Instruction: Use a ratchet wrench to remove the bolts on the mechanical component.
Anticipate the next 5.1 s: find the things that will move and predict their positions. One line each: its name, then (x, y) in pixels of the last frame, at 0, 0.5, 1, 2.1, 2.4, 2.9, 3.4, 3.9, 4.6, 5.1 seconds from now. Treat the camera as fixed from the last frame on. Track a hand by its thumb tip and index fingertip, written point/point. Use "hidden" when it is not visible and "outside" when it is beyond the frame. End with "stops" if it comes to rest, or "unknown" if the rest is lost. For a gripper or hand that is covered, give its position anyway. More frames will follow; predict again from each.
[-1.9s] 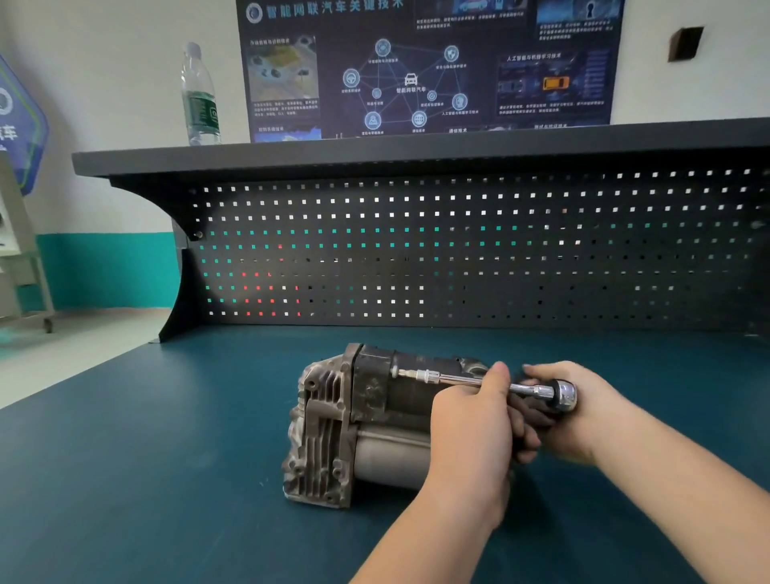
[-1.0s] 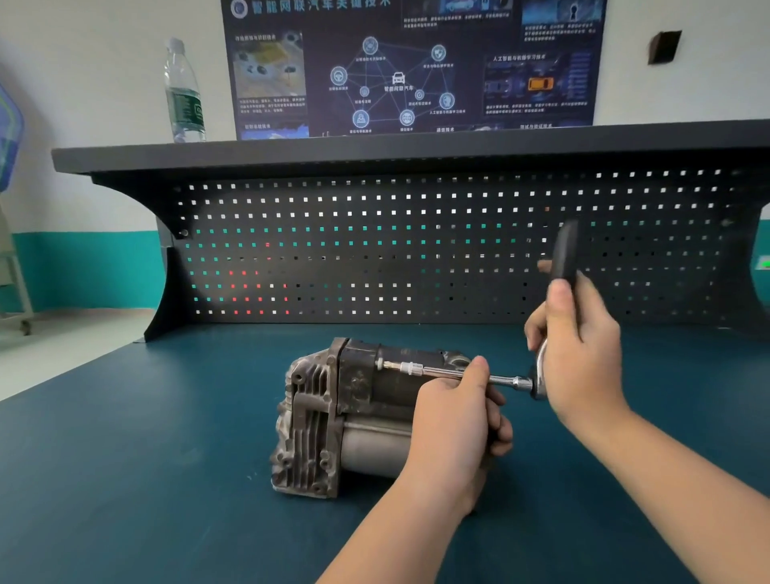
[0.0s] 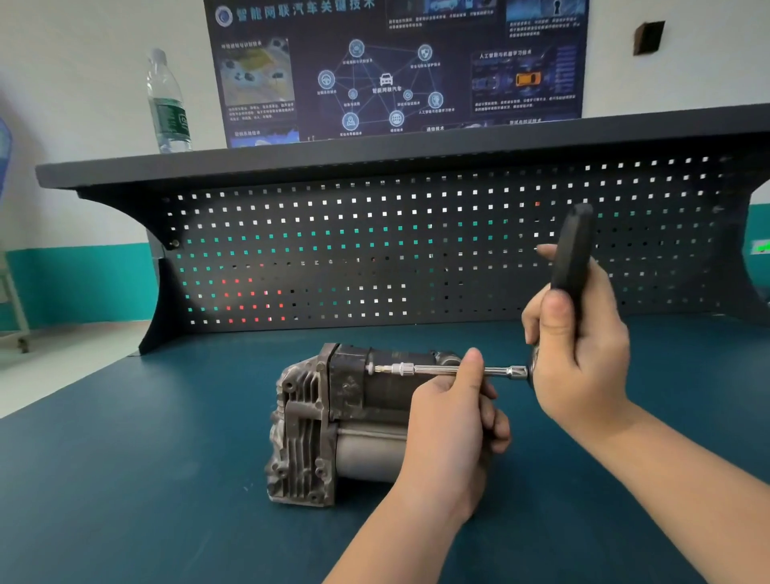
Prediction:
right hand: (549, 283)/(530, 253) (557, 278)/(537, 250) (548, 286)/(530, 253) (536, 277)/(516, 280) (541, 273)/(521, 272) (538, 271)/(518, 274) (526, 287)/(510, 308) (524, 293)/(511, 309) (545, 284)/(535, 248) (547, 283)/(535, 255)

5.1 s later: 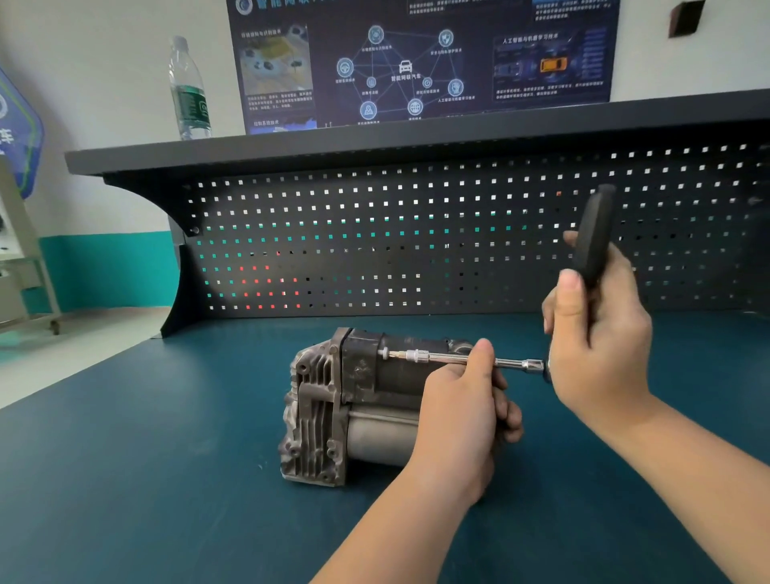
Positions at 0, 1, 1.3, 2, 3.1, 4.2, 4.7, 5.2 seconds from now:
right hand: (565, 269)/(553, 241) (558, 267)/(556, 230) (529, 306)/(519, 328) (560, 263)/(550, 233) (570, 265)/(558, 236) (560, 271)/(558, 233) stops

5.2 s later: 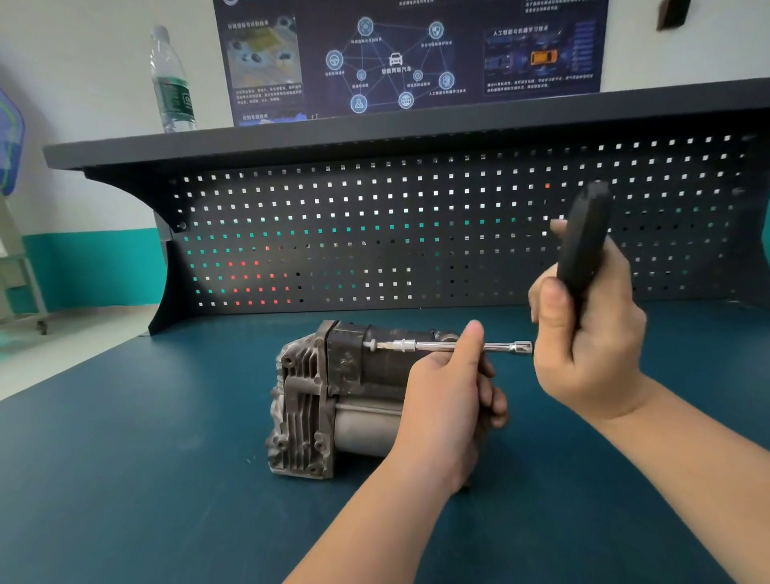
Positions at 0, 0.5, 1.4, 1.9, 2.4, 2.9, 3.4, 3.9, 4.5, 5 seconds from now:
ratchet wrench with black handle and extension bar: (527, 348) (528, 348) (539, 362) stops
left hand: (480, 327)/(486, 374) (474, 321)/(486, 371) (475, 336)/(484, 375) (473, 337)/(484, 373) (476, 336)/(485, 375) (478, 338)/(485, 378) stops
right hand: (541, 260)/(546, 224) (542, 248)/(542, 214) (513, 303)/(505, 323) (509, 316)/(514, 323) (515, 296)/(509, 317) (513, 305)/(510, 320) (522, 295)/(514, 306) (513, 311)/(511, 325) (516, 317)/(512, 330) (519, 309)/(517, 331)

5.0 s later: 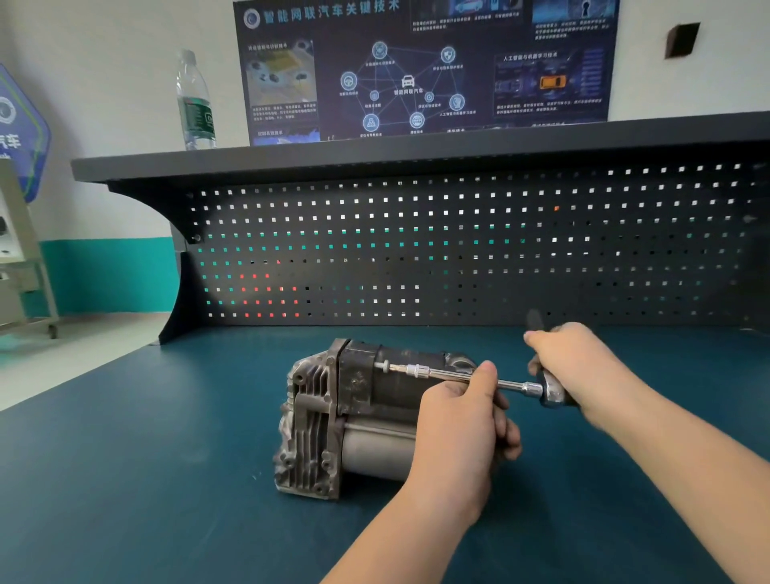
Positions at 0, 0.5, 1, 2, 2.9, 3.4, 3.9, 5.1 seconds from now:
ratchet wrench with black handle and extension bar: (549, 389) (558, 372) (554, 372) (549, 382) (550, 388) (550, 389) (551, 391) (549, 384)
left hand: (491, 365)/(499, 404) (385, 352)/(429, 378) (393, 363)/(428, 376) (442, 361)/(481, 403) (445, 361)/(486, 402) (446, 361)/(487, 403) (480, 356)/(510, 407) (483, 358)/(494, 402)
right hand: (529, 333)/(527, 355) (552, 281)/(546, 316) (556, 281)/(545, 308) (552, 290)/(544, 318) (542, 305)/(534, 328) (535, 313)/(523, 328) (535, 319)/(531, 336) (531, 306)/(525, 326)

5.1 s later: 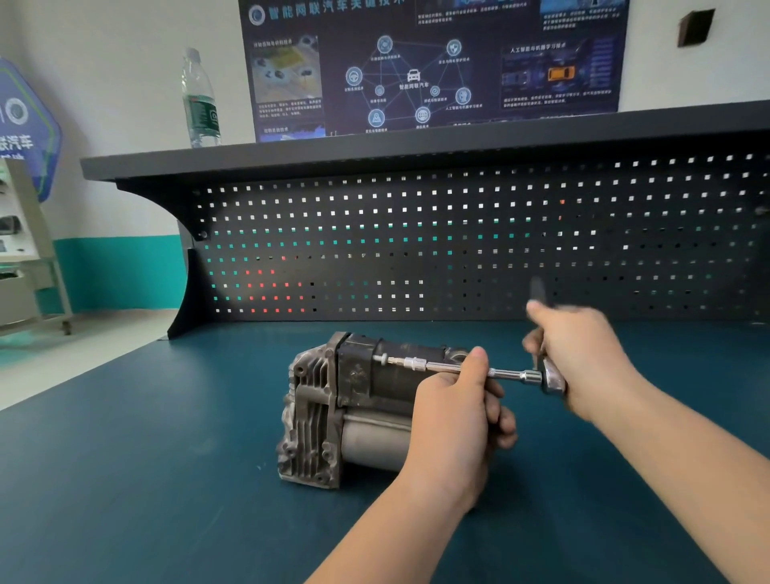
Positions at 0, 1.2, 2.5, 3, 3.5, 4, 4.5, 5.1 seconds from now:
left hand: (482, 351)/(492, 393) (487, 349)/(505, 397) (489, 354)/(505, 396) (488, 349)/(506, 395) (449, 360)/(463, 406) (374, 352)/(388, 344) (388, 350)/(394, 354) (372, 365)/(389, 348)
right hand: (531, 299)/(525, 319) (558, 269)/(537, 265) (542, 275)/(532, 289) (543, 270)/(525, 272) (534, 299)/(535, 325) stops

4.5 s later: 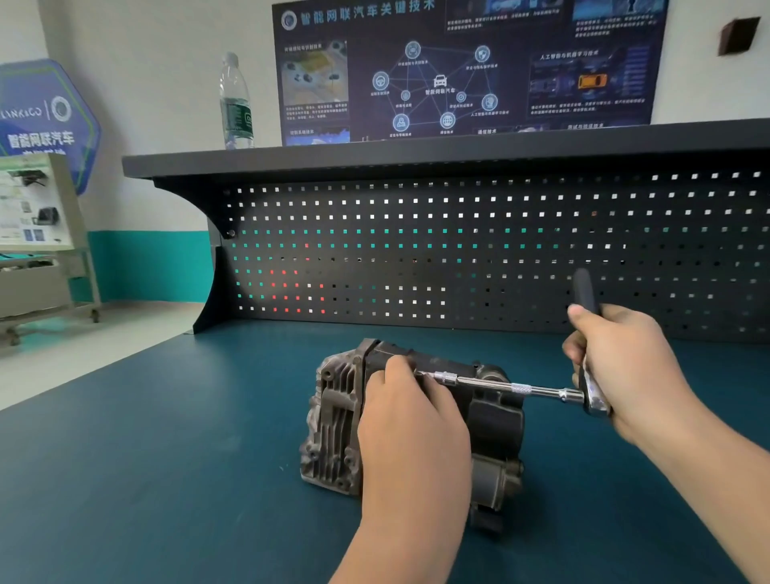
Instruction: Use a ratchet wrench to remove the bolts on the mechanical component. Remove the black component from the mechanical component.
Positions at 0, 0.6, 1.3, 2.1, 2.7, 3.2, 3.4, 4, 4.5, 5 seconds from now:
ratchet wrench with black handle and extension bar: (592, 397) (594, 396) (617, 390) (614, 411) (686, 437) (646, 468) (649, 468) (701, 471) stops
long silver bolt: hidden (409, 374) (428, 375) (422, 379) (432, 379) (436, 382) (439, 386) (435, 383) (523, 339) (541, 411)
left hand: (422, 361)/(427, 366) (403, 375)/(421, 358) (434, 380)/(441, 371) (429, 384)/(442, 375) (442, 379)/(454, 379) (439, 396)/(442, 393) (448, 396)/(452, 386) (445, 391)/(449, 377) (435, 360)/(443, 351) (423, 369)/(444, 361)
right hand: (574, 309)/(575, 339) (571, 314)/(572, 343) (578, 316)/(567, 325) (583, 333)/(568, 340) (744, 375)/(728, 395) (699, 443)/(699, 462) (704, 449)/(704, 479) (429, 397)/(421, 368) (543, 350)/(541, 345) (570, 407)/(566, 406)

